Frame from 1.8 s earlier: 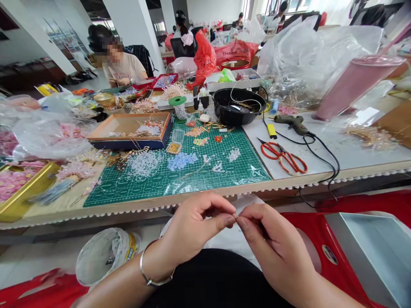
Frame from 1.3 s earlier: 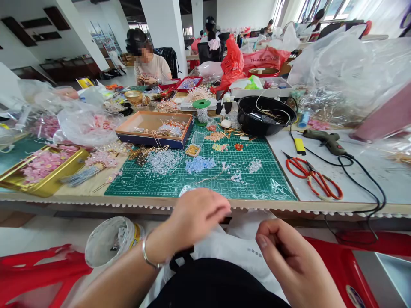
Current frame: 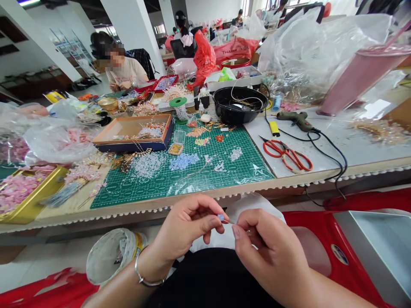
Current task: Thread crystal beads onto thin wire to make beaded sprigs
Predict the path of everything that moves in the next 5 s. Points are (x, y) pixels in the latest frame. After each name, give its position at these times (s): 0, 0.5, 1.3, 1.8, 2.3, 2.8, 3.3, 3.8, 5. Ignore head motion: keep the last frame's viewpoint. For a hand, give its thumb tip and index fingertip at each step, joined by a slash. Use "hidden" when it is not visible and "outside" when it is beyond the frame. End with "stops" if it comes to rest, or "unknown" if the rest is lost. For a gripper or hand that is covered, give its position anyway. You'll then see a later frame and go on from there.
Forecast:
thin wire sprig with beads: (232, 223) (229, 227) (218, 211) (223, 210) (242, 227) (249, 235) (241, 228) (239, 239) (230, 228)
light blue flower bead: (221, 218) (227, 225) hidden hidden hidden hidden hidden hidden hidden
left hand: (221, 221)/(221, 214) (226, 232)/(225, 229) (211, 213)/(219, 212) (212, 201)/(217, 200) (179, 149)/(177, 144) (182, 139)/(179, 140) (233, 212)/(231, 225) (232, 227)/(230, 238) (221, 233)/(229, 230)
right hand: (238, 227)/(240, 238) (232, 229)/(234, 240) (221, 212)/(220, 217) (227, 210)/(232, 222) (232, 223)/(234, 235) (236, 230)/(238, 242) (245, 229)/(253, 247) (247, 244)/(254, 265) (238, 225)/(232, 232)

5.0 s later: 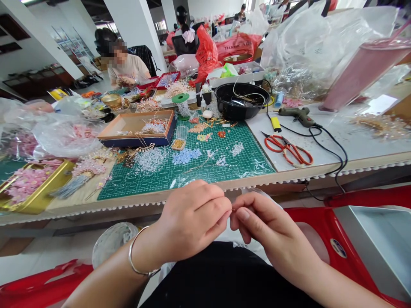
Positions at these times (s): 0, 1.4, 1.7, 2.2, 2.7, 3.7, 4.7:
thin wire sprig with beads: (232, 210) (225, 214) (214, 215) (215, 217) (209, 215) (206, 229) (219, 222)
left hand: (223, 215)/(230, 211) (234, 225)/(234, 218) (233, 234)/(229, 223) (234, 234)/(230, 221) (228, 224)/(225, 217) (223, 243)/(222, 233) (224, 219)/(225, 221)
right hand: (239, 207)/(233, 214) (266, 198)/(266, 207) (251, 218)/(248, 224) (250, 224)/(243, 230) (248, 225)/(245, 235) (232, 238)/(230, 249) (237, 227)/(230, 235)

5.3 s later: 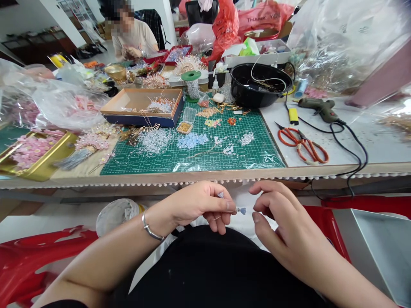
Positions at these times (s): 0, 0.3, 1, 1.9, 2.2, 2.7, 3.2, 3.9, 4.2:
thin wire sprig with beads: (235, 208) (236, 209) (234, 205) (234, 205) (235, 207) (236, 207) (234, 205) (227, 182) (225, 183)
left hand: (240, 208)/(233, 215) (242, 207)/(234, 214) (233, 202)/(231, 211) (235, 203)/(232, 211) (236, 203)/(232, 212) (238, 204)/(233, 214) (237, 204)/(235, 211) (228, 174)/(233, 185) (228, 178)/(231, 192)
right hand: (258, 213)/(258, 215) (259, 212)/(256, 217) (254, 203)/(254, 211) (251, 205)/(251, 213) (251, 210)/(246, 214) (250, 207)/(247, 210) (257, 203)/(254, 207) (236, 195)/(233, 198) (224, 190)/(231, 201)

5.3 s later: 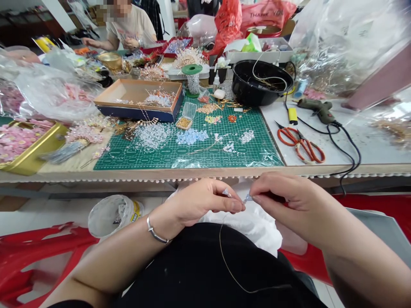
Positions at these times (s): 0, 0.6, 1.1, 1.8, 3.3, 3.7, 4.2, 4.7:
thin wire sprig with beads: (240, 199) (228, 180) (228, 178) (239, 192) (297, 242) (301, 262) (278, 209) (259, 203)
left hand: (245, 209)/(243, 208) (235, 182)/(235, 189) (238, 179)/(233, 185) (243, 207)/(244, 194) (247, 237)/(253, 245) outside (212, 212)/(208, 221) (262, 205)/(255, 206)
right hand: (257, 197)/(252, 204) (232, 198)/(223, 201) (228, 214)/(221, 215) (249, 195)/(245, 192) (289, 213)/(281, 199) (295, 228)/(278, 209) (285, 217)/(271, 204) (263, 206)/(254, 197)

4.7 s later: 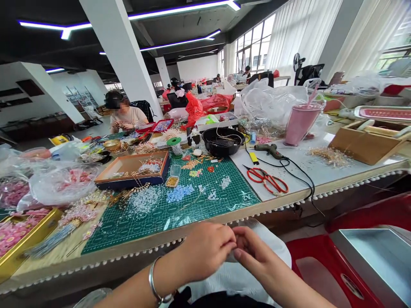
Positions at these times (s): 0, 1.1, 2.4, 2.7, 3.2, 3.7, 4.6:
thin wire sprig with beads: (234, 246) (265, 222) (251, 231) (251, 230) (265, 239) (267, 233) (245, 234)
left hand: (235, 247)/(232, 250) (251, 214)/(247, 212) (252, 234)/(251, 227) (250, 233)/(251, 235) (224, 183)/(221, 178) (242, 186)/(243, 187) (240, 224)/(239, 224)
right hand: (236, 248)/(230, 241) (270, 227)/(278, 236) (257, 235)/(257, 246) (254, 231)/(251, 235) (262, 236)/(265, 245) (265, 232)/(270, 243) (251, 235)/(256, 246)

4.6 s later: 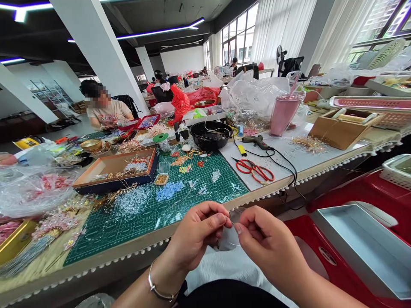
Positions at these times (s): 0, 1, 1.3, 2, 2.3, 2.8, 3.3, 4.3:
thin wire sprig with beads: (232, 226) (214, 251) (214, 251) (207, 233) (210, 233) (211, 233) (212, 239) (213, 241)
light blue flower bead: hidden hidden hidden (199, 225) (203, 227) (205, 228) (209, 238) hidden
left hand: (227, 217)/(226, 216) (155, 201)/(158, 202) (159, 201)/(161, 202) (198, 228)/(194, 226) (202, 229)/(198, 227) (205, 232)/(200, 228) (204, 237)/(206, 237) (193, 226)/(196, 227)
right hand: (237, 226)/(242, 236) (218, 251)/(222, 256) (216, 252)/(221, 257) (210, 234)/(216, 242) (215, 234)/(221, 242) (216, 234)/(222, 243) (212, 235)/(217, 245) (214, 240)/(222, 249)

